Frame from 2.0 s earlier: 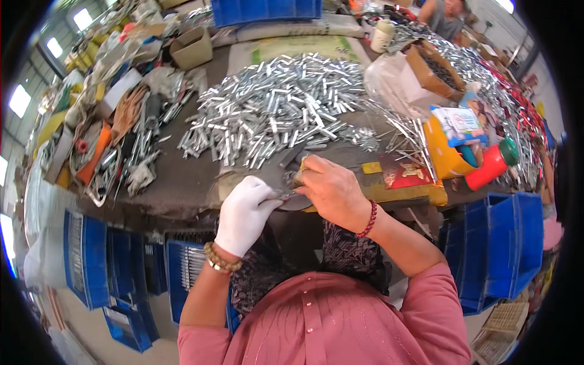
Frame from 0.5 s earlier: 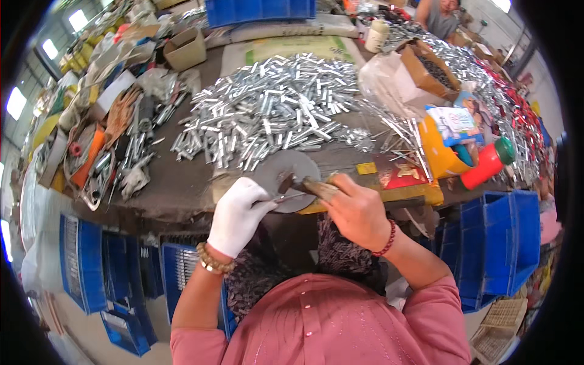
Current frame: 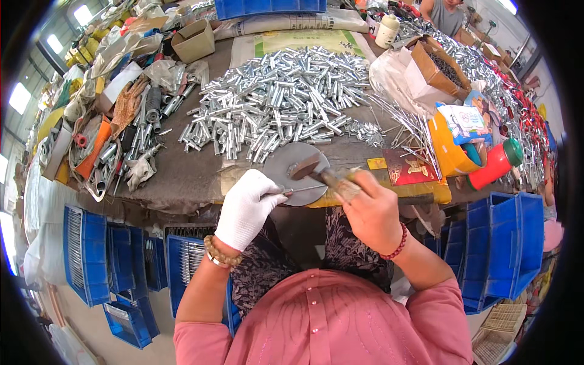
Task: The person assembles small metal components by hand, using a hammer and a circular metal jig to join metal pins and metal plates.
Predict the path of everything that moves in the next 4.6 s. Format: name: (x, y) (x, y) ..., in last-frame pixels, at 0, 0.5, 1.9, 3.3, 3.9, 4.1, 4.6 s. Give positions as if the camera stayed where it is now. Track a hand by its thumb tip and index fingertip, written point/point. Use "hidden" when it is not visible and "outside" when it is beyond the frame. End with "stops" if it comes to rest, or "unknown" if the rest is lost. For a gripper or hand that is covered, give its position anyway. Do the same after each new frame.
thin metal rod with socket head: (299, 190) (302, 187) (305, 186) (222, 255) (206, 296) hidden hidden
left hand: (282, 200)/(275, 192) (283, 199)/(276, 191) (287, 197)/(282, 190) (213, 249)/(200, 238) (196, 285)/(189, 286) (190, 282)/(184, 286) (219, 174)/(209, 160)
right hand: (344, 198)/(335, 184) (352, 200)/(337, 183) (349, 196)/(341, 176) (338, 202)/(332, 175) (342, 193)/(334, 172) (336, 199)/(331, 179) (323, 211)/(329, 193)

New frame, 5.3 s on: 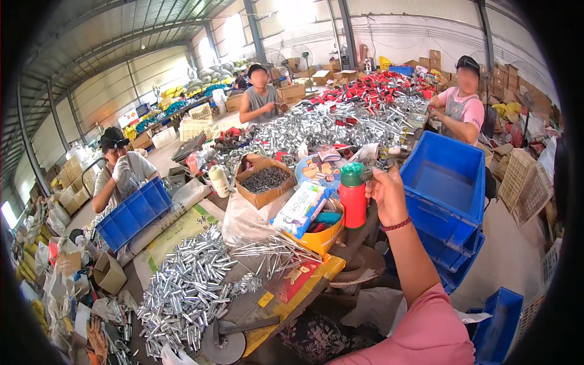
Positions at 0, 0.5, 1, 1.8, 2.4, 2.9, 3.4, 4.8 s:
left hand: (178, 347)/(166, 338) (179, 351)/(163, 342) outside/(152, 359) (217, 352)/(213, 346) (219, 360)/(216, 357) (229, 358)/(223, 354) (228, 359)/(223, 355) (231, 355)/(226, 352)
right hand: (375, 169)/(377, 162) (371, 177)/(370, 164) (315, 236)/(310, 232) (264, 281)/(260, 274) (238, 347)/(237, 344) (249, 337)/(247, 338) (246, 339)/(245, 340) (247, 294)/(249, 287)

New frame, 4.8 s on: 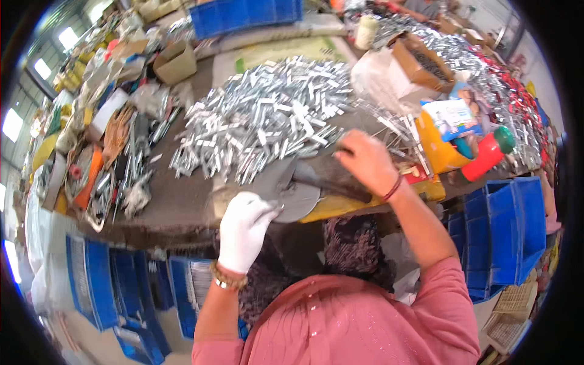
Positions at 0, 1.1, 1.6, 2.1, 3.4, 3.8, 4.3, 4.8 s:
hammer with dark handle: (319, 183) (319, 183) (319, 183) (319, 183) (319, 183) (301, 198) (300, 193) (312, 189)
thin metal rod with socket head: (278, 207) (270, 214) (274, 211) hidden hidden (286, 208) (286, 208) (284, 221)
left hand: (273, 214)/(270, 208) (264, 220)/(261, 217) (271, 221)/(267, 216) (272, 217)/(266, 212) (263, 219)/(258, 215) (270, 217)/(266, 213) (271, 218)/(268, 213) (268, 221)/(264, 207)
right hand: (336, 156)/(343, 150) (312, 177)/(315, 166) (285, 214)/(293, 208) (285, 212)/(289, 207) (304, 195)/(304, 191) (317, 204)/(309, 191) (313, 201)/(306, 191) (304, 241)/(311, 229)

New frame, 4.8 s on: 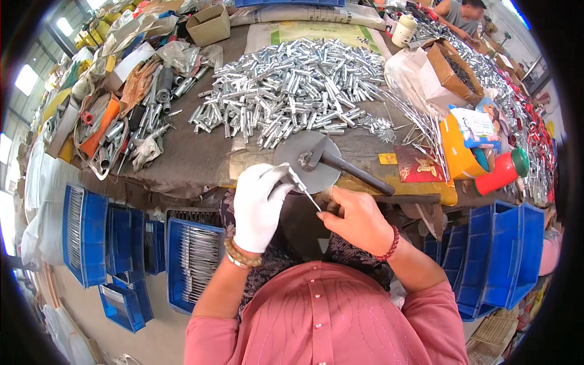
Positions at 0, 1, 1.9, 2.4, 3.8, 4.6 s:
thin metal rod with socket head: (305, 191) (192, 271) hidden hidden hidden hidden
left hand: (288, 188)/(287, 172) (195, 267)/(184, 263) (205, 181)/(199, 176) (254, 147)/(253, 126) (238, 168)/(236, 153) (290, 186)/(291, 175)
right hand: (322, 215)/(330, 204) (350, 178)/(347, 162) (332, 197)/(326, 187) (346, 207)/(355, 205) (251, 153)/(251, 149) (401, 130)/(400, 126)

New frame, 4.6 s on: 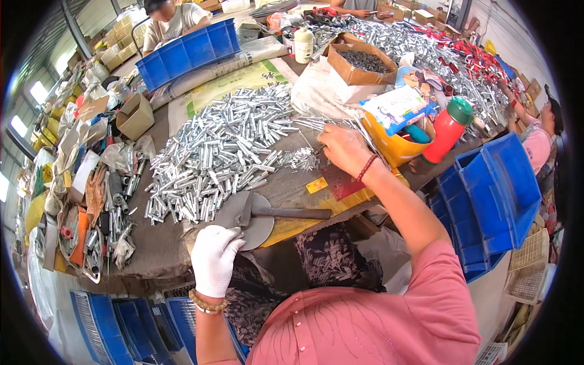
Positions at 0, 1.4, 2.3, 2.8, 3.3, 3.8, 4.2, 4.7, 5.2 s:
hammer with dark handle: (276, 213) (276, 213) (276, 213) hidden hidden hidden (272, 206) (265, 216) (262, 222)
left hand: (240, 244)/(237, 235) (237, 247)/(235, 239) (236, 246)/(234, 237) (241, 247)/(239, 243) (248, 229)/(243, 228) (262, 229)/(255, 224) (237, 243)/(233, 237) (242, 245)/(239, 239) (242, 244)/(237, 236)
right hand: (327, 147)/(325, 144) (268, 231)/(267, 229) (302, 173)/(305, 170) (259, 220)/(251, 217) (261, 217)/(242, 206) (270, 221)/(253, 213) (284, 211)/(281, 198) (283, 229)/(277, 223) (284, 232)/(263, 228)

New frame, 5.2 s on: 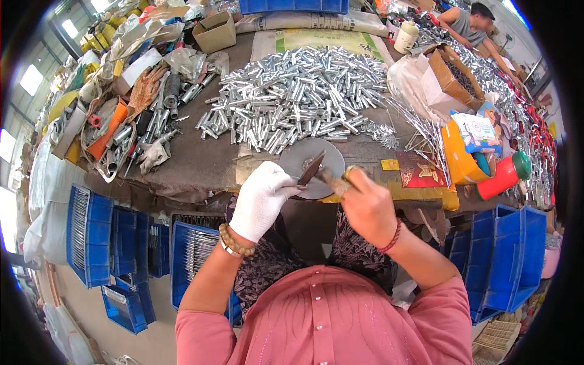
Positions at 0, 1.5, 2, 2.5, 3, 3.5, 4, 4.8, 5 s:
hammer with dark handle: (329, 178) (328, 190) (338, 158) (345, 162) stops
thin metal rod with socket head: (305, 187) (319, 178) (315, 185) (305, 200) (271, 216) (203, 291) hidden hidden hidden
left hand: (294, 193)/(294, 183) (295, 190)/(294, 181) (294, 191)/(294, 184) (289, 203)/(282, 179) (268, 216)/(254, 195) (201, 288)/(194, 286) (194, 279)/(188, 279) (253, 156)/(240, 137) (255, 152)/(246, 141)
right hand: (347, 196)/(331, 184) (342, 200)/(329, 192) (348, 168)/(353, 165) (317, 232)/(322, 221) (322, 232)/(316, 204) (354, 185)/(351, 167) (351, 191)/(345, 174) (368, 204)/(368, 194) (402, 151)/(408, 141)

